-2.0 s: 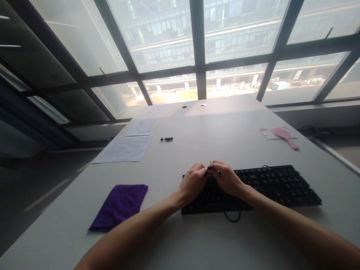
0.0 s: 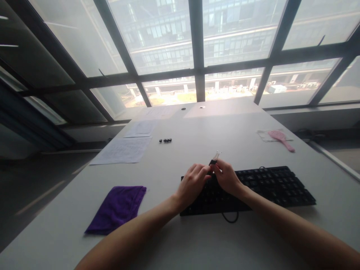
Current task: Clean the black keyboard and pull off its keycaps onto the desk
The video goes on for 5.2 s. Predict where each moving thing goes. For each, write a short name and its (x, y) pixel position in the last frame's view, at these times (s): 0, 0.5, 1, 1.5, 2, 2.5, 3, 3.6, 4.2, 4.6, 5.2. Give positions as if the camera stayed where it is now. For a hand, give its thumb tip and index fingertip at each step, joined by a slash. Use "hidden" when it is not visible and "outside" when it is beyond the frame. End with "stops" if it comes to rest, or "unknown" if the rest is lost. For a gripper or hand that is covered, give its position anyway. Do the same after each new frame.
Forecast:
black binder clip with wire handles: (213, 162) (215, 161) (214, 161) (214, 162) (214, 161) (215, 161) (217, 158) (227, 157) (220, 161) (216, 163) (216, 169)
left hand: (209, 177)/(212, 171) (180, 143)/(181, 139) (174, 140)/(174, 139) (173, 140)/(174, 138) (173, 140)/(174, 138) (172, 140)/(173, 138) (157, 130)/(160, 125) (205, 172)/(214, 174) (207, 175)/(211, 174) (206, 176)/(212, 174) (214, 177)/(214, 178)
right hand: (211, 165)/(212, 171) (212, 162)/(210, 169) (211, 164)/(210, 171) (212, 164)/(210, 170) (212, 165)/(210, 171) (212, 164)/(210, 170) (214, 161)/(211, 167) (223, 159)/(220, 164) (217, 163)/(215, 167) (215, 166)/(216, 173) (215, 171)/(214, 176)

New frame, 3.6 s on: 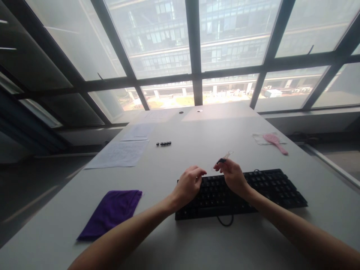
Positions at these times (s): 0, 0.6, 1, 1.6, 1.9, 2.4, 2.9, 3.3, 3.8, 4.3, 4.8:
black binder clip with wire handles: (222, 160) (215, 164) (212, 167) (212, 172) (215, 171) (217, 165) (220, 162) (219, 164) (218, 165) (220, 164) (224, 160)
black keycap: hidden hidden hidden hidden hidden (212, 175) (206, 165) (178, 142) (174, 141) stops
left hand: (201, 176)/(209, 177) (203, 178)/(207, 178) (202, 179)/(208, 177) (210, 180)/(210, 181) (212, 177)/(212, 179) (210, 178)/(214, 172) (204, 166)/(206, 164) (178, 144)/(179, 143) (173, 142)/(174, 141) (173, 141)/(173, 138) (209, 168)/(212, 170)
right hand: (219, 162)/(216, 167) (213, 167)/(211, 170) (211, 169)/(212, 176) (211, 174)/(210, 179) (213, 173)/(212, 178) (214, 168)/(214, 173) (217, 164)/(216, 170) (216, 166)/(214, 172) (215, 167)/(213, 174) (217, 166)/(214, 171) (220, 162)/(218, 167)

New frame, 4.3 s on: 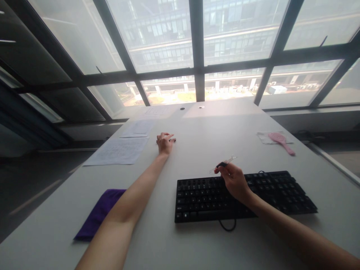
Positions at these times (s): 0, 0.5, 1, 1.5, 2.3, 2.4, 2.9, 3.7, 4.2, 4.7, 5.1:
black binder clip with wire handles: (223, 165) (227, 161) (217, 168) (217, 170) (219, 173) (221, 169) (223, 164) stops
black keycap: hidden hidden hidden hidden hidden hidden (217, 172) (191, 144) (179, 139) stops
left hand: (173, 139)/(174, 135) (211, 169)/(214, 170) (211, 172)/(213, 176) (214, 181)/(216, 181) (216, 178)/(216, 182) (216, 178)/(218, 179) (216, 177)/(219, 171) (193, 148)/(194, 144) (179, 141)/(180, 139) (178, 141)/(178, 135) (178, 141)/(178, 136)
right hand: (219, 167)/(216, 172) (223, 163)/(221, 167) (216, 169)/(219, 177) (217, 173)/(221, 180) (219, 173)/(222, 182) (220, 172)/(222, 179) (222, 167)/(221, 172) stops

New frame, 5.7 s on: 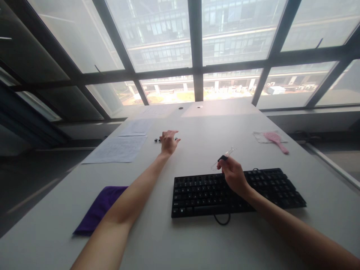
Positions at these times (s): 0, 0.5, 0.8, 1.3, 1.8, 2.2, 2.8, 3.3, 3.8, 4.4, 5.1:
black keyboard: (237, 193) (237, 193) (237, 193) (237, 193) (230, 192) (215, 193) stops
black binder clip with wire handles: (223, 158) (222, 160) (222, 160) (226, 156) (220, 161) (202, 163) (197, 171) (200, 170) (204, 166) (206, 161) (205, 163)
black keycap: hidden hidden hidden hidden hidden hidden hidden hidden hidden (200, 177) (178, 140)
left hand: (179, 140)/(178, 132) (177, 140)/(177, 135) (177, 139)/(176, 135) (197, 151)/(199, 148) (207, 180)/(212, 171) (191, 181)/(197, 172) (193, 178)/(198, 176) (201, 176)/(199, 179) (200, 176)/(202, 173) (199, 178)/(204, 174) (179, 142)/(180, 141)
right hand: (221, 161)/(219, 167) (219, 162)/(218, 169) (219, 162)/(218, 169) (222, 159)/(221, 164) (217, 164)/(217, 169) (201, 165)/(200, 171) (198, 172)/(200, 180) (199, 172)/(203, 179) (202, 167)/(203, 174) (204, 164)/(204, 171) (203, 166)/(202, 172)

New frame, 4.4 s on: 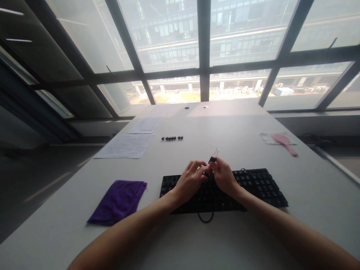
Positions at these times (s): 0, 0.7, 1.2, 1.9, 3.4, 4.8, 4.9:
black keycap: (207, 174) (185, 138) stops
left hand: (205, 176)/(210, 172) (185, 140)/(185, 139) (185, 138)/(185, 138) (185, 138)/(186, 136) (211, 173)/(210, 173) (188, 138)/(188, 137) (188, 138)/(188, 137)

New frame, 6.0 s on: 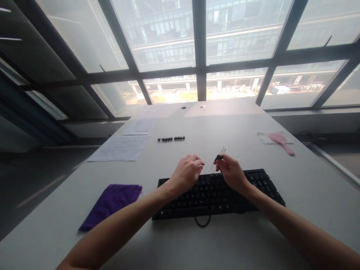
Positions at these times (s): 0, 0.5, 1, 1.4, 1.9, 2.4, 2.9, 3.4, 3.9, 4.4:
black binder clip with wire handles: (219, 157) (212, 169) (219, 165) (220, 162) (221, 160) (220, 160) (218, 161) (218, 162) (225, 156) (217, 167)
black keycap: hidden hidden hidden (213, 171) (204, 153) (197, 140) (189, 136) stops
left hand: (202, 166)/(205, 167) (209, 177)/(211, 177) (215, 175)/(212, 176) (214, 173)/(214, 169) (213, 174)/(217, 170) (196, 143)/(198, 141) (188, 138)/(189, 137) (186, 137)/(188, 135) (198, 149)/(200, 148) (211, 175)/(217, 178)
right hand: (216, 160)/(215, 165) (212, 170)/(215, 176) (217, 169)/(217, 173) (218, 165)/(217, 169) (219, 163)/(219, 169) (218, 163)/(217, 169) (217, 164)/(216, 170) (217, 164)/(217, 170) (222, 159)/(221, 164) (217, 168)/(222, 175)

